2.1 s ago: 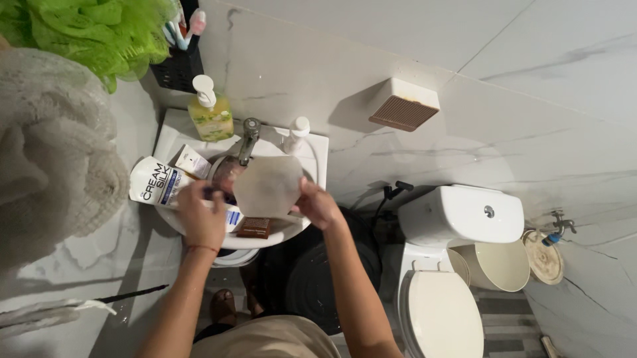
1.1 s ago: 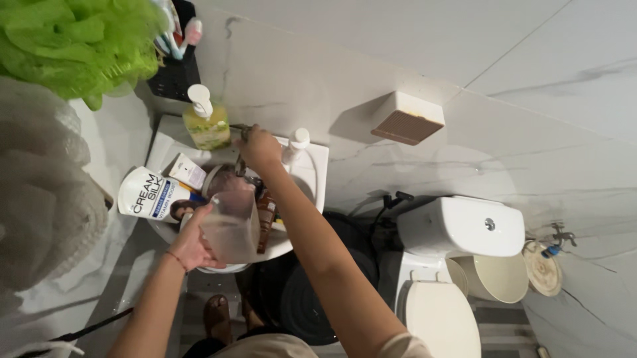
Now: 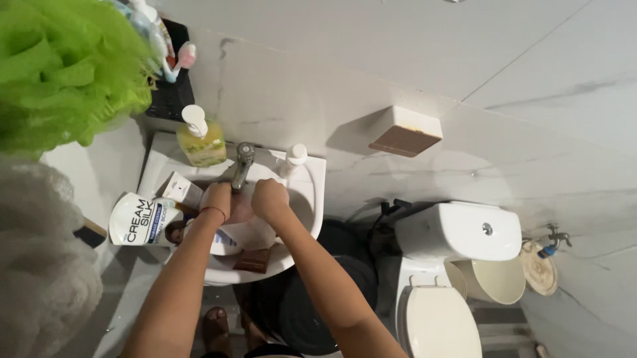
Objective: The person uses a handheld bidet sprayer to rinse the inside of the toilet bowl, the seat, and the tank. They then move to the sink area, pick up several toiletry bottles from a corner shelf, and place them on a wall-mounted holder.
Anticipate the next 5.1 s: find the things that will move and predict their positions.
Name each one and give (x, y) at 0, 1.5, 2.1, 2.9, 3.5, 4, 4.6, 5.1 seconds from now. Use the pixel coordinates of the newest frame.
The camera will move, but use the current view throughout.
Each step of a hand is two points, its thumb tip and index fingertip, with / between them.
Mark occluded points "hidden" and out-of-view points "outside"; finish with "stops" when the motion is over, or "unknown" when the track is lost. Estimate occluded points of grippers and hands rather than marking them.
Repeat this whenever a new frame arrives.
translucent plastic container: (249, 221) (244, 211) (241, 209) (253, 204) (242, 201) (247, 202) (246, 206) (240, 212)
left hand: (229, 193)/(230, 191) (232, 194)/(228, 190) (220, 203)/(221, 207) (240, 202)/(242, 194) (232, 196)/(229, 188) (234, 198)/(235, 187) (243, 197)/(241, 200) (224, 196)/(226, 191)
right hand: (260, 197)/(262, 194) (258, 182)/(259, 185) (231, 233)/(254, 192) (266, 200)/(262, 180) (259, 208)/(264, 184) (254, 233)/(267, 186) (265, 208)/(264, 182) (231, 220)/(234, 202)

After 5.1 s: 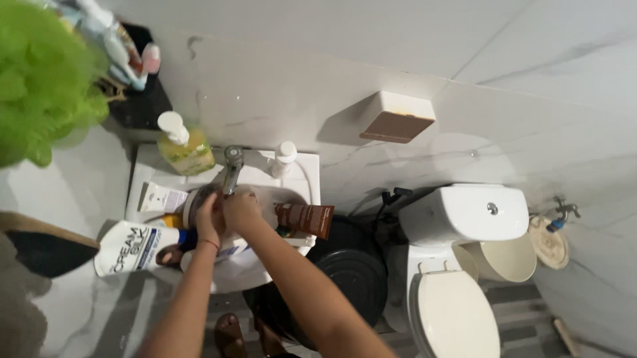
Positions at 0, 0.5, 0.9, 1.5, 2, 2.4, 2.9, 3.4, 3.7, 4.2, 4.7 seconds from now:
translucent plastic container: (237, 214) (252, 215) (256, 223) (253, 231) (240, 223) (250, 232) (246, 232) (250, 204) (271, 204) (245, 201) (252, 208)
left hand: (220, 198)/(222, 194) (221, 202)/(221, 198) (233, 213)/(235, 209) (235, 213)/(236, 214) (230, 213)/(237, 205) (240, 215)/(249, 209) (233, 210)/(240, 206) (237, 201)/(244, 198) (219, 198)/(234, 199) (215, 188)/(221, 185) (218, 183)/(224, 187)
right hand: (228, 222)/(230, 204) (227, 231)/(230, 216) (238, 237)/(236, 214) (230, 236)/(233, 218) (236, 242)/(242, 232) (235, 256)/(234, 250) (249, 201)/(253, 212) (275, 191)/(259, 192) (286, 194)/(282, 199) (241, 214)/(249, 208) (245, 219)/(247, 213)

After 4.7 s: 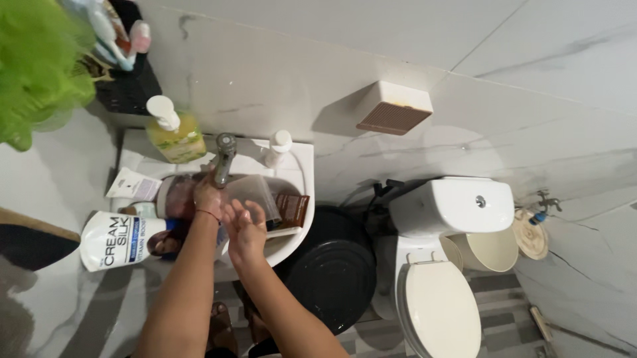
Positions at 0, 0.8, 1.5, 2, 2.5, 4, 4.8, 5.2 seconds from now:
translucent plastic container: (251, 199) (246, 207) (260, 219) (251, 198) (260, 207) (520, 210) (521, 188) (521, 188)
clear tub with pink contents: (177, 196) (177, 196) (177, 196) (177, 196) (177, 196) hidden hidden (253, 190)
left hand: (216, 172)/(223, 175) (221, 177)/(233, 182) (209, 176)/(218, 177) (194, 179)/(176, 171) (185, 172)/(183, 175) (445, 220)/(437, 187) (402, 214)/(395, 206) (220, 179)/(203, 172)
right hand: (245, 211)/(247, 205) (244, 209)/(242, 203) (247, 210)/(247, 208) (238, 183)/(232, 178) (267, 182)/(264, 166) (475, 209)/(470, 203) (439, 212)/(437, 212) (294, 184)/(295, 196)

